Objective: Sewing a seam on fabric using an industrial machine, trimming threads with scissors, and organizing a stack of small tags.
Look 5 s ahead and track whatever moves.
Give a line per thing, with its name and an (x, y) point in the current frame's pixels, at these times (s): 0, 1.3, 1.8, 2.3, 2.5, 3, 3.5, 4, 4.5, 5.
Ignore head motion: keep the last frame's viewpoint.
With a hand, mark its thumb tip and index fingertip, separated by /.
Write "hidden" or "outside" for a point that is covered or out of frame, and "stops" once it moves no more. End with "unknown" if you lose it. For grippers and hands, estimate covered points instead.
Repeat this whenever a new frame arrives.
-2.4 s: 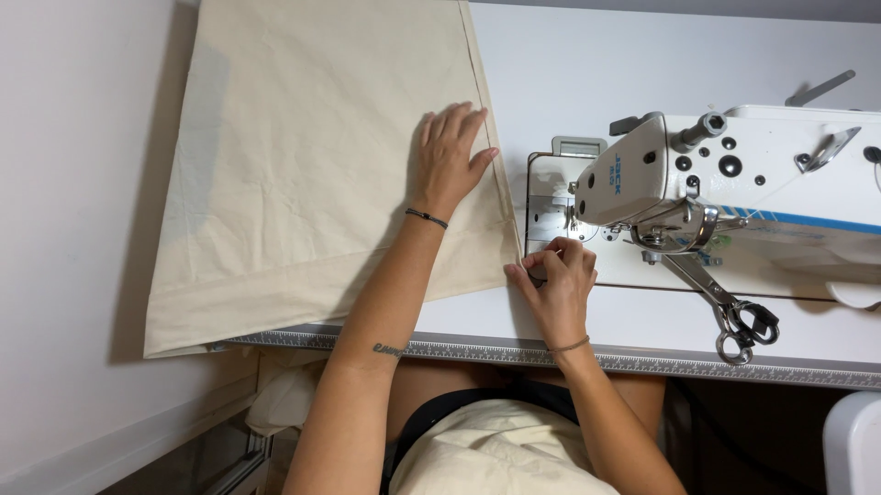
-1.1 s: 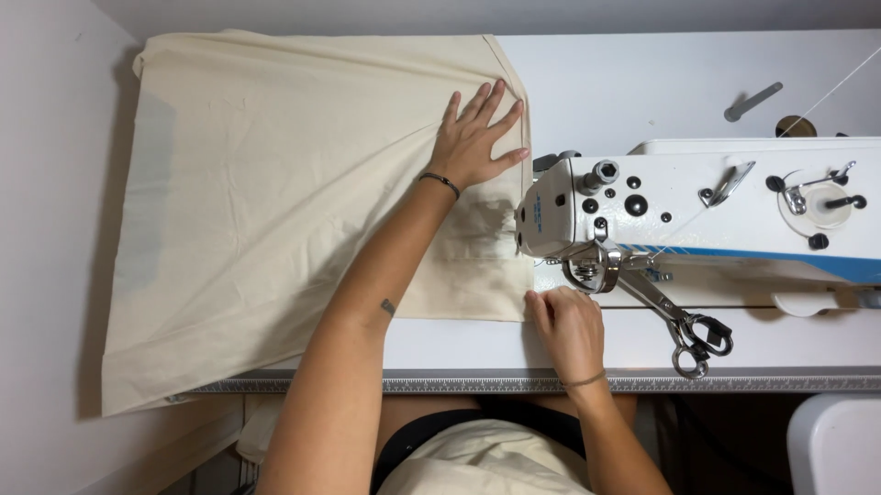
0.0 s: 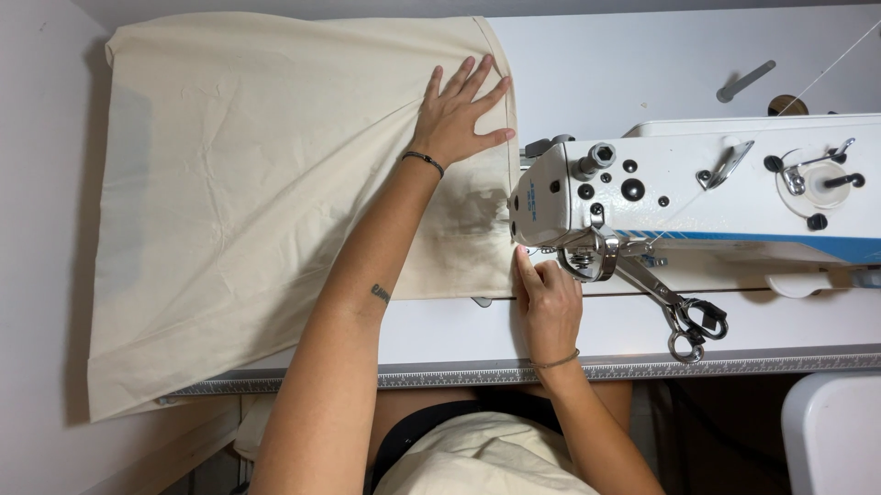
cream fabric piece: (282, 193) (291, 193) (298, 196) (299, 194) (299, 195) (302, 193) (300, 187) (301, 191) (301, 193) (299, 198)
left hand: (513, 133)/(510, 78) (493, 251)/(495, 234) (516, 243)/(511, 238) (521, 274)/(508, 228) (519, 272)/(510, 226) (511, 264)/(507, 222) (507, 261)/(503, 220) (506, 262)/(505, 219) (508, 270)/(505, 228) (510, 272)/(508, 231)
right hand: (528, 273)/(519, 247) (520, 300)/(509, 279) (518, 302)/(514, 281) (508, 305)/(512, 280) (507, 306)/(512, 280) (501, 312)/(512, 275) (741, 316)/(789, 286) (750, 321)/(748, 284) (750, 315)/(750, 281) (695, 335)/(699, 303)

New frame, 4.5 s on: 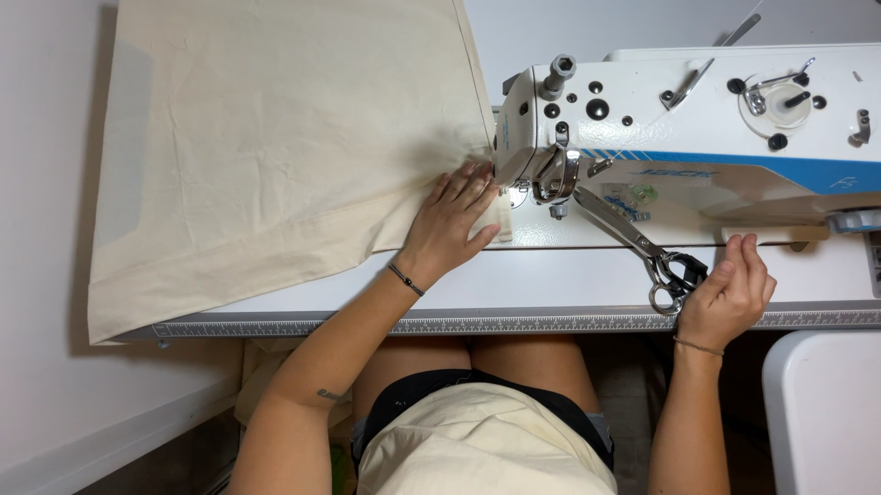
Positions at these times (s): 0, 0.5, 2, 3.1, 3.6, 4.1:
cream fabric piece: (296, 144) (294, 149) (290, 139) (278, 132) stops
left hand: (497, 227)/(496, 186) (500, 229)/(499, 188) (496, 205)/(496, 159) (491, 193)/(494, 150) (487, 191)/(497, 140) (486, 188)/(496, 138)
right hand: (732, 265)/(735, 236) (674, 279)/(680, 250) (483, 258)/(495, 211) (635, 243)/(663, 215) (735, 285)/(761, 242) (742, 277)/(744, 248)

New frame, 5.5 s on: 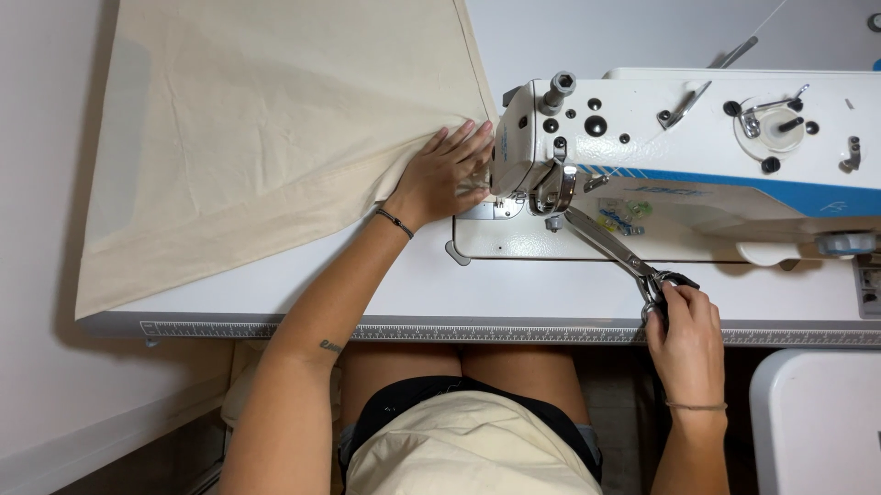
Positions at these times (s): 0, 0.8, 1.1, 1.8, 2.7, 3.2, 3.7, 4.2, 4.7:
cream fabric piece: (282, 127) (280, 128) (270, 126) (264, 124) (267, 135) (274, 145) (266, 154) stops
black-handled metal scissors: (639, 269) (524, 368) (485, 330) (443, 235) (510, 314) (538, 311) (521, 290) (519, 273) (518, 268)
left hand: (484, 191)/(495, 139) (474, 162)/(472, 141) (450, 159)/(437, 155) (428, 173)/(414, 172) (406, 223)/(389, 220) (424, 255)/(410, 221) (418, 223)/(409, 229) (406, 216)/(405, 220) (431, 241)/(421, 228)
right hand: (657, 313)/(666, 283) (543, 400)/(531, 404) (512, 341)/(489, 378) (466, 242)/(435, 279) (524, 356)/(534, 377) (548, 352)/(591, 331) (533, 334)/(574, 314) (539, 318)/(580, 292) (547, 312)/(589, 297)

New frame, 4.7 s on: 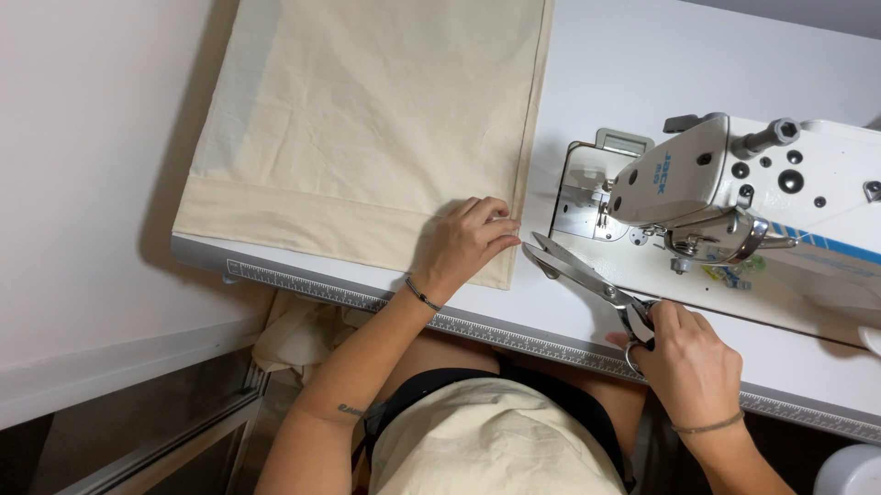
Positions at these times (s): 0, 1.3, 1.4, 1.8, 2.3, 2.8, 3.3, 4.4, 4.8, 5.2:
black-handled metal scissors: (610, 293) (593, 270) (589, 265) (589, 264) (606, 287) (607, 273) (656, 289) (575, 304) (544, 270) (532, 255)
left hand: (519, 243)/(513, 229) (508, 227)/(496, 224) (509, 230)/(494, 226) (507, 225)/(497, 229) (498, 216)/(496, 219) (401, 220)/(424, 213) (514, 236)/(493, 173) (497, 140)/(494, 145) (512, 163)/(511, 157) (497, 144)/(495, 155)
right hand: (614, 339)/(665, 336) (602, 300)/(651, 303) (602, 296)/(648, 298) (600, 296)/(644, 298) (601, 335)/(665, 319) (597, 314)/(656, 301) (670, 341)/(691, 319) (557, 358)/(575, 366) (541, 315)/(552, 334) (536, 294)/(547, 317)

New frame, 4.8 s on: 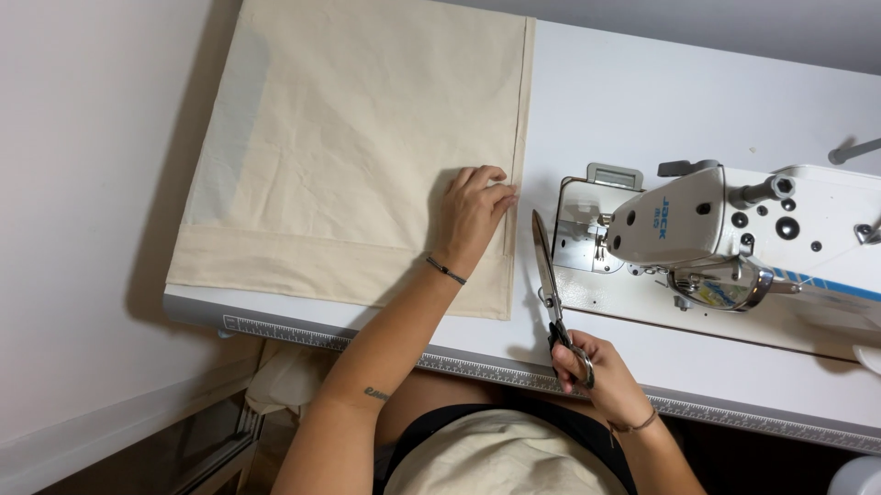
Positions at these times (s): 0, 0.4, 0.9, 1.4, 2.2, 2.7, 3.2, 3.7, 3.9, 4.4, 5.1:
black-handled metal scissors: (552, 302) (541, 289) (543, 290) (548, 290) (515, 265) (516, 256) (517, 250) (558, 304) (552, 309) (703, 359) (708, 346)
left hand: (514, 198)/(512, 193) (499, 181)/(496, 191) (501, 194)/(496, 200) (497, 192)/(495, 197) (502, 195)/(495, 202) (506, 194)/(497, 199) (503, 191)/(497, 195) (510, 212)/(505, 201) (506, 190)/(500, 196) (535, 234)/(564, 215) (490, 307)/(404, 245)
right hand: (553, 348)/(566, 367) (548, 329)/(560, 350) (588, 315)/(556, 350) (568, 329)/(553, 354) (528, 282)/(516, 320) (526, 272)/(511, 311) (519, 268)/(513, 303) (568, 344)/(559, 370) (552, 352)/(562, 380) (720, 411)/(737, 386) (509, 298)/(507, 276)

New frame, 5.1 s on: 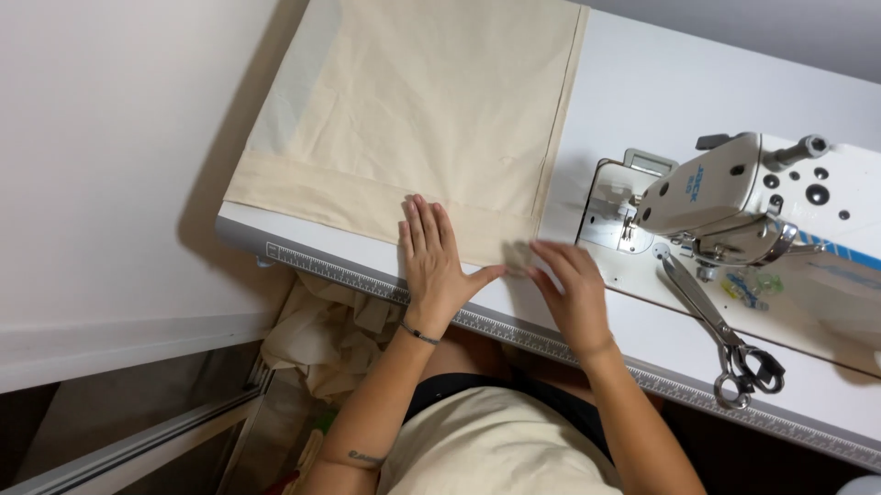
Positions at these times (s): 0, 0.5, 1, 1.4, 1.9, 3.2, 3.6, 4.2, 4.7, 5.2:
cream fabric piece: (413, 117) (413, 117) (413, 117) (413, 117) (412, 117) (281, 249) (283, 261) (399, 189) (395, 190) (399, 175)
left hand: (510, 273)/(437, 205) (510, 271)/(435, 205) (511, 271)/(436, 205) (511, 271)/(435, 205) (508, 274)/(489, 223) unknown
right hand: (529, 267)/(530, 244) (504, 169)/(529, 132) (508, 182)/(542, 147) (520, 174)/(587, 145) (524, 267)/(554, 259) (490, 93)/(464, 89) (420, 268)/(423, 279) (392, 450)/(392, 446) (504, 119)/(561, 96) (464, 338)/(461, 304)

